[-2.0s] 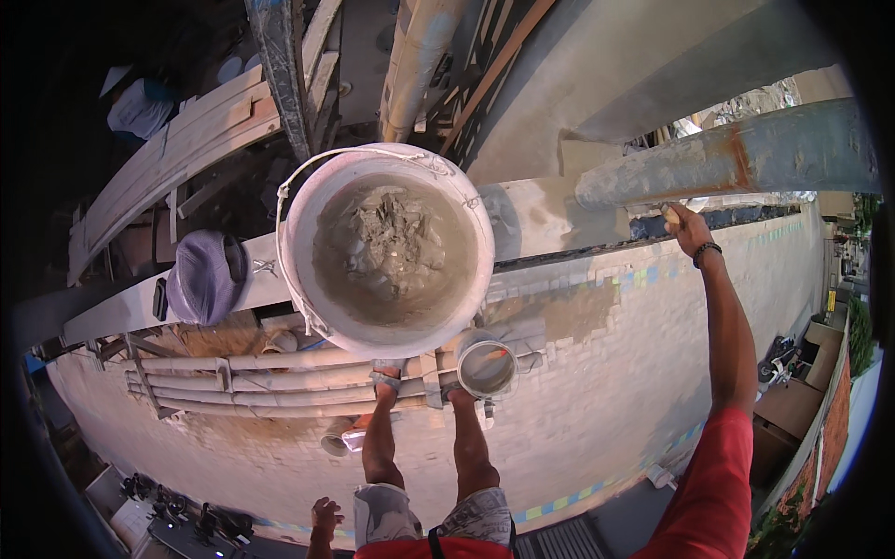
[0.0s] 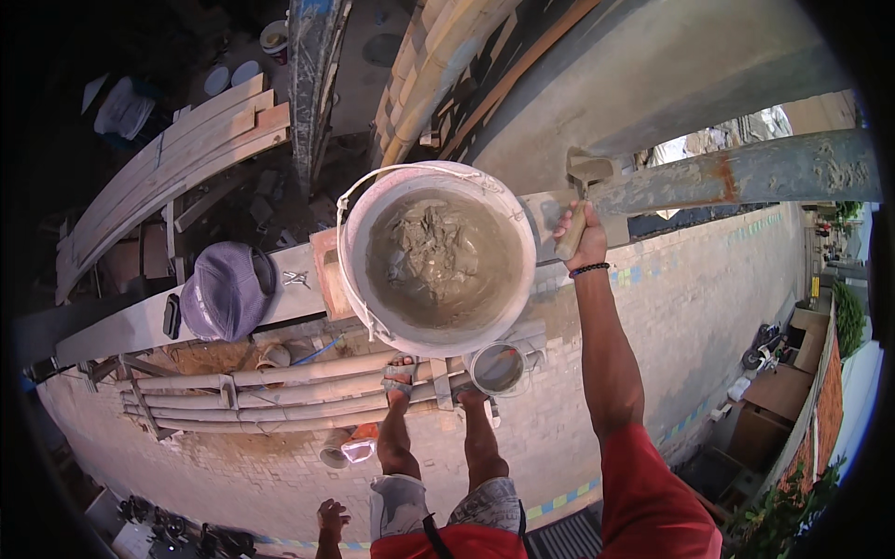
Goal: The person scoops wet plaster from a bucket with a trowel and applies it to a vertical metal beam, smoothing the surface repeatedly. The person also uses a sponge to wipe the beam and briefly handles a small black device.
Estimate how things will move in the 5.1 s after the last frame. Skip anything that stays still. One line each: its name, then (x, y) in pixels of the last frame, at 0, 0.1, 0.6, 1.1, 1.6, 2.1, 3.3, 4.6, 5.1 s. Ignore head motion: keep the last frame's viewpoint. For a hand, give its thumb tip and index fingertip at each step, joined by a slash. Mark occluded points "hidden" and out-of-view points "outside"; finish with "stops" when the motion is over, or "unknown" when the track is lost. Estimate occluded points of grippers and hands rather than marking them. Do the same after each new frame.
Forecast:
metal trowel with wooden handle: (582, 194) (583, 195) (580, 189) (597, 190) (590, 184) (600, 250) (576, 436) (545, 420) (546, 422)
left hand: (336, 503)/(333, 499) (336, 502)/(333, 498) (336, 501)/(332, 496) (338, 496)/(334, 491) (338, 497)/(335, 493) (344, 494)/(341, 490) (337, 429)/(338, 432) (361, 482)/(366, 478) (360, 477)/(366, 474)
right hand: (591, 205)/(577, 208) (590, 202)/(576, 204) (590, 186)/(577, 191) (610, 194)/(593, 197) (597, 188)/(584, 193) (615, 266)/(591, 260) (579, 462)/(578, 448) (548, 439)/(554, 428) (549, 439)/(559, 432)

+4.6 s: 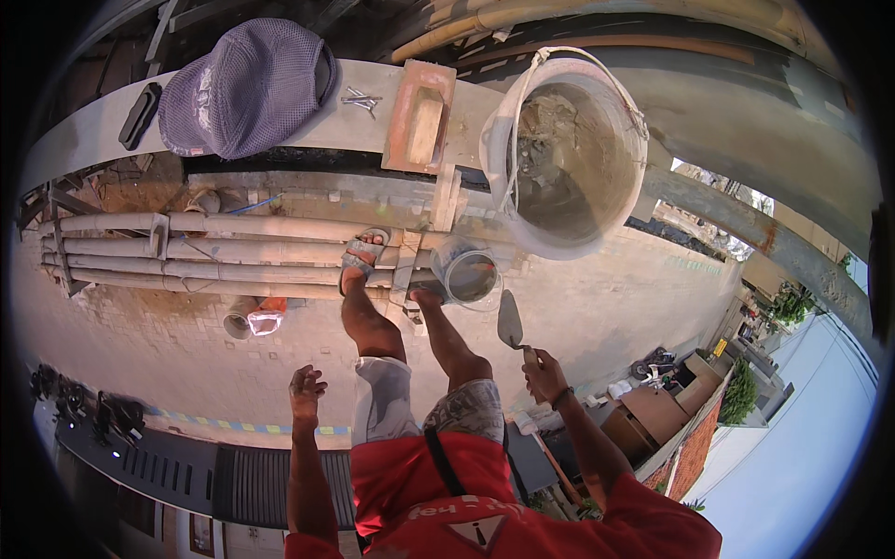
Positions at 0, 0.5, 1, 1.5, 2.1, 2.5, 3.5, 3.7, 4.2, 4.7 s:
large white plaster bucket: (566, 158) (566, 158) (566, 158) (566, 158) (566, 158) (563, 157) (288, 364) (237, 373) (239, 378) (233, 330)
metal trowel with wooden handle: (520, 345) (521, 347) (517, 359) (497, 330) (477, 285) stops
rectangular plastering float: (420, 117) (420, 117) (420, 117) (420, 117) (420, 117) (420, 117) (420, 117) (420, 117) (418, 130) (561, 370)
left hand: (310, 372)/(313, 367) (312, 366)/(315, 363) (308, 365)/(309, 361) (312, 348)/(312, 343) (493, 205)/(428, 170) (501, 170)/(469, 166) (281, 428)/(274, 403) (253, 423)/(245, 400) (252, 424)/(247, 403) (237, 371)/(238, 353)
right hand: (525, 365)/(527, 355) (524, 365)/(530, 361) (521, 374)/(526, 372) (497, 349)/(499, 343) (464, 297)/(465, 298) (466, 319)/(469, 311) (482, 268)/(482, 250) (462, 179)/(472, 150) (401, 165)/(418, 120) (565, 346)/(561, 354)

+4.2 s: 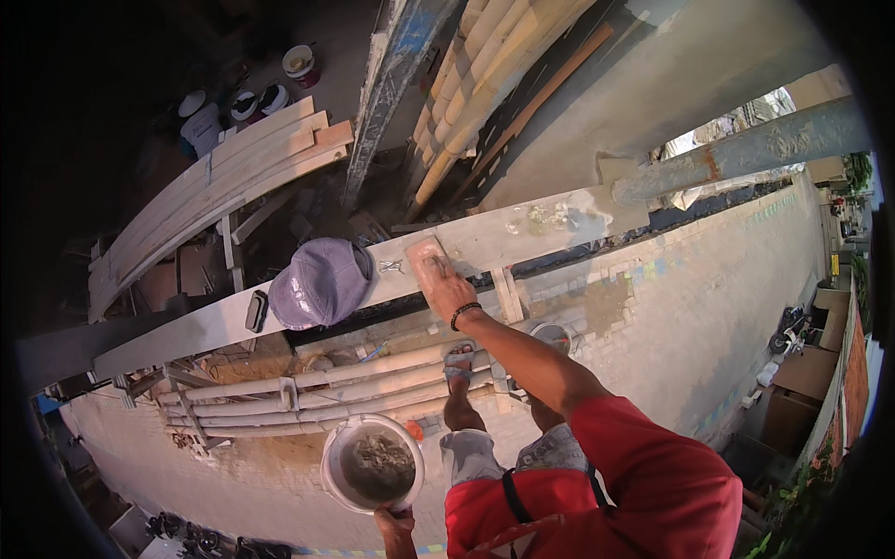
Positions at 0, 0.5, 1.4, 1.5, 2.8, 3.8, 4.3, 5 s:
large white plaster bucket: (373, 465) (364, 434) (338, 424) (339, 426) (372, 487) (333, 471) (314, 472) (313, 451)
rectangular plastering float: (431, 268) (621, 382) (605, 404) (604, 408) (595, 322) (586, 403) (566, 418) (565, 366)
left hand: (389, 501)/(385, 489) (373, 466)/(373, 455) (345, 450)/(350, 447) (348, 454)/(349, 452) (400, 498)/(398, 493) (351, 498)/(352, 492) (315, 505)/(319, 497) (306, 489)/(305, 480)
right hand: (437, 292)/(432, 260) (622, 363)/(630, 372) (605, 396)/(605, 396) (604, 398)/(605, 397) (593, 308)/(591, 312) (580, 398)/(582, 396) (569, 416)/(562, 420) (572, 370)/(566, 370)

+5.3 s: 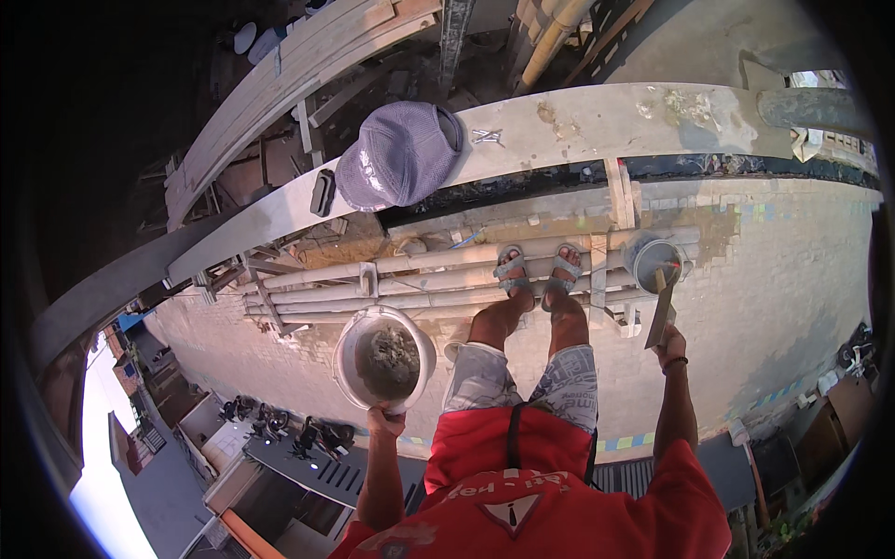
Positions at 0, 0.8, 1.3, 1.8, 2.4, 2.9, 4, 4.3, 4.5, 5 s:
large white plaster bucket: (386, 359) (427, 430) (438, 444) (378, 411) (343, 389) (362, 406) (365, 424) (341, 426) (344, 424) (353, 421)
rectangular plastering float: (660, 316) (671, 264) (672, 245) (595, 270) (612, 347) (605, 291) (474, 250) (471, 265) (511, 256) (537, 265)
left hand: (384, 401)/(383, 391) (469, 441)/(470, 434) (481, 440)/(484, 432) (420, 421)/(421, 411) (382, 398)/(388, 388) (404, 414)/(410, 406) (415, 428)/(420, 420) (394, 427)/(398, 417) stops
right hand: (670, 320)/(662, 320) (677, 262)/(675, 265) (666, 238)/(671, 230) (587, 275)/(598, 258) (602, 345)/(608, 339) (600, 290)/(605, 283) (478, 258)/(477, 242) (473, 268)/(473, 248) (513, 265)/(517, 242) (535, 271)/(540, 247)

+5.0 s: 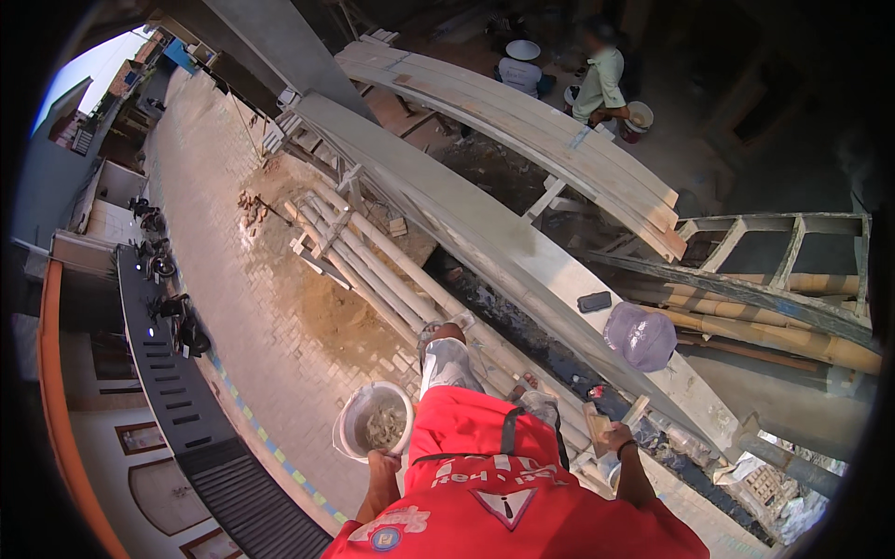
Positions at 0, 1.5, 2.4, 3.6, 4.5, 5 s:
large white plaster bucket: (375, 422) (344, 243) stops
rectangular plastering float: (598, 432) (486, 367) (453, 190) (412, 164) (406, 150) (389, 151)
left hand: (381, 447)/(385, 443) (357, 278)/(357, 277) (373, 338)/(369, 337) (395, 303)/(387, 294) (371, 338)/(364, 335) (374, 349)/(373, 349)
right hand: (599, 435)/(605, 425) (484, 369)/(497, 366) (460, 201)/(467, 187) (422, 173)/(423, 159) (415, 159)/(418, 144) (398, 153)/(399, 138)

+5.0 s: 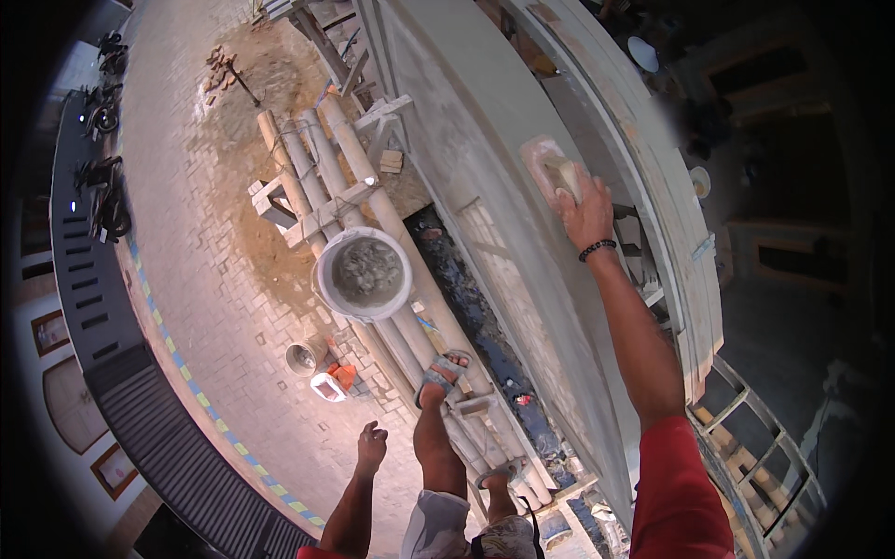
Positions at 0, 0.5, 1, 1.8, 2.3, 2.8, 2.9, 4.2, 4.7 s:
rectangular plastering float: (551, 172) (587, 250) (548, 159) (629, 377) (536, 133) (481, 25) (479, 33) (585, 258) (627, 396)
left hand: (383, 430)/(377, 420) (392, 429)/(386, 418) (380, 420)/(374, 409) (519, 376)/(513, 337) (360, 473)/(347, 462) (373, 511)/(367, 504) (375, 511)/(369, 504) (372, 468)/(366, 459) (385, 424)/(380, 408)
right hand: (570, 195)/(585, 165) (598, 276)/(613, 249) (562, 192)/(577, 164) (627, 395)/(644, 377) (546, 154)/(560, 124) (497, 37)/(494, 9) (501, 47)/(497, 18) (603, 291)/(605, 260) (625, 420)/(632, 401)

